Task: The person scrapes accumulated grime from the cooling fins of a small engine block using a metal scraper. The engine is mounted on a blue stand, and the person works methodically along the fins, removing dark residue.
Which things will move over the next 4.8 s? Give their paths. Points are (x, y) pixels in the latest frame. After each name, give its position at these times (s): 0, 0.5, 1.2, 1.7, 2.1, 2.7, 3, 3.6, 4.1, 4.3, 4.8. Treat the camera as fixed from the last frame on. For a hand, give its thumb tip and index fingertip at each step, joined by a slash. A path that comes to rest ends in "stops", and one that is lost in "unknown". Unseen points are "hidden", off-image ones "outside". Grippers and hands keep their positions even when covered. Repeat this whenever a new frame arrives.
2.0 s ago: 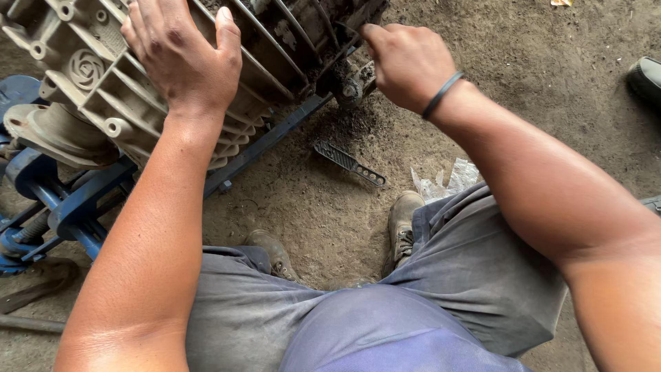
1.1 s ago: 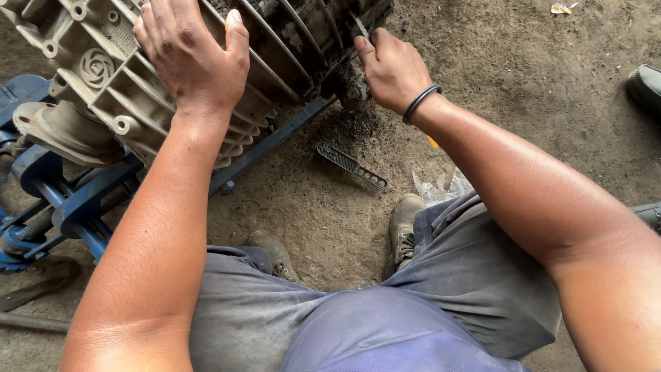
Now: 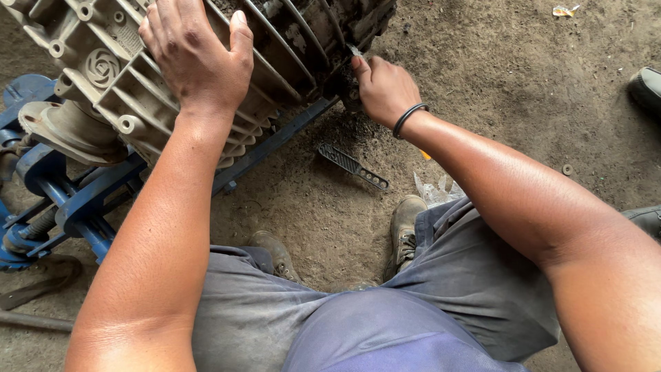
orange hacksaw blade scraper: (389, 102) (382, 102) (382, 93) (383, 98) (385, 104) (388, 102) (391, 100) (408, 88) (414, 83) (430, 74) (412, 88)
right hand: (355, 56)/(371, 88) (360, 50)/(369, 84) (357, 44)/(371, 76) (356, 48)/(370, 83) (351, 57)/(366, 89) (355, 50)/(373, 85) (354, 50)/(374, 85) (363, 42)/(387, 80) (357, 47)/(377, 88) (366, 58)/(391, 79) (367, 53)/(377, 64)

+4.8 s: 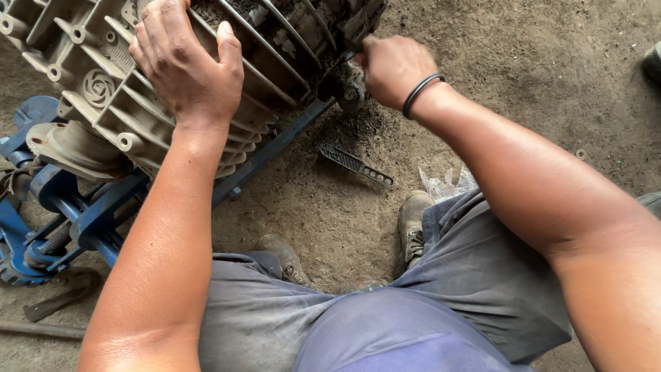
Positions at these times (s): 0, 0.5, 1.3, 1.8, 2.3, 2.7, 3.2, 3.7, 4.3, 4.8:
orange hacksaw blade scraper: (408, 83) (411, 71) (399, 84) (401, 83) (405, 77) (404, 76) (406, 75) (420, 83) (432, 85) (418, 88)
right hand: (360, 51)/(372, 61) (370, 49)/(382, 61) (358, 57)/(363, 74) (358, 58)/(365, 71) (377, 44)/(377, 49) (355, 58)/(362, 68) (351, 61)/(365, 74) (380, 79)/(390, 87) (412, 78)/(411, 82) (397, 87)/(409, 78)

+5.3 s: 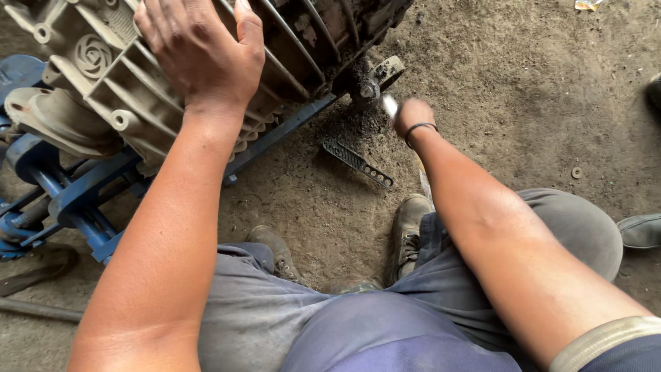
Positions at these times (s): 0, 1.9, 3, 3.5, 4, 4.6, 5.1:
orange hacksaw blade scraper: (409, 139) (411, 115) (390, 124) (425, 107) (503, 12) (475, 24) (463, 33)
right hand: (399, 119)/(402, 117) (405, 73)/(406, 77) (379, 101)/(373, 96) (419, 75)/(424, 58) outside/(453, 0) (425, 8)/(426, 17) (423, 3)/(424, 15)

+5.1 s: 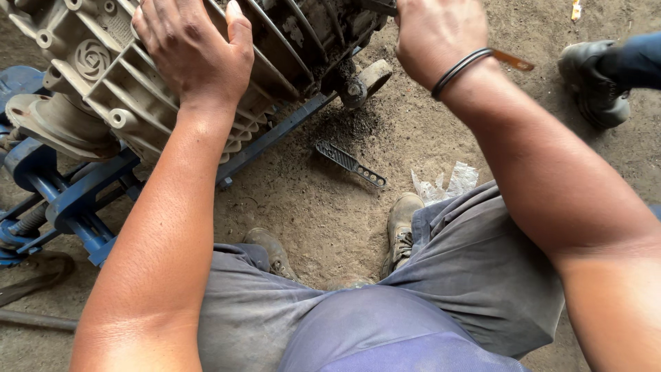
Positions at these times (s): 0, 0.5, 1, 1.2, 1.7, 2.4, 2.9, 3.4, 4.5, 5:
orange hacksaw blade scraper: (446, 34) (448, 25) (461, 11) (456, 17) (417, 27) (423, 44) (395, 90) (394, 88) (393, 78) (402, 71)
right hand: (409, 6)/(410, 18) outside/(405, 9) outside/(410, 7) outside/(404, 4) (378, 13)/(388, 25) (376, 29)/(390, 41) (358, 60)/(364, 81) (354, 47)/(365, 70) (359, 44)/(373, 61) (365, 45)/(375, 62)

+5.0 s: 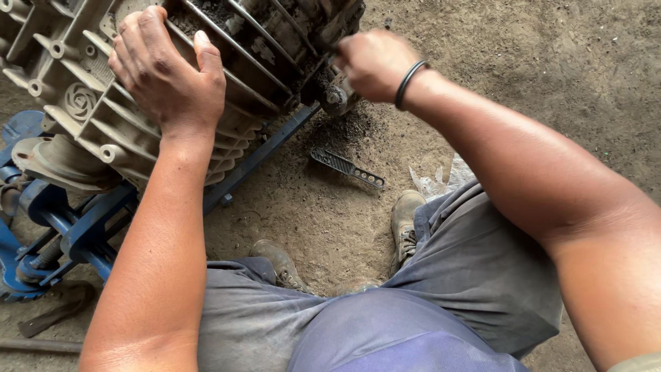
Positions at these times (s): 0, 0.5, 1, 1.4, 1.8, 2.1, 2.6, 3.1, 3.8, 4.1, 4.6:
orange hacksaw blade scraper: (380, 74) (379, 73) (375, 54) (365, 71) (364, 74) (376, 53) (362, 62) (372, 53) (368, 110) (298, 2) outside
left hand: (190, 52)/(167, 25) (190, 54)/(165, 24) (192, 51)/(165, 20) (194, 49)/(164, 18) (195, 50)/(162, 15) (198, 50)/(162, 17) (203, 48)/(163, 16) (203, 45)/(164, 15) (280, 58)/(283, 50) (277, 53)/(278, 56) (211, 40)/(175, 6)
right hand: (340, 54)/(353, 69) (331, 57)/(349, 70) (328, 23)/(344, 39) (323, 38)/(340, 56) (317, 43)/(339, 62) (330, 12)/(345, 24) (310, 9)/(330, 29) (328, 22)/(349, 38) (301, 56)/(303, 85) (297, 54)/(291, 44) outside

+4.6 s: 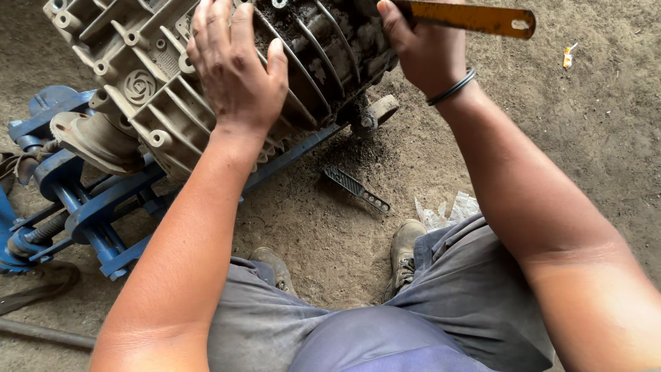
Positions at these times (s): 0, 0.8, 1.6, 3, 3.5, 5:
orange hacksaw blade scraper: (444, 14) (429, 36) (399, 28) (455, 32) (434, 42) (404, 72)
right hand: (385, 3)/(390, 17) (381, 10)/(378, 21) (383, 6)/(389, 26) (384, 22)/(385, 43) (385, 18)/(387, 35) (375, 30)/(384, 53)

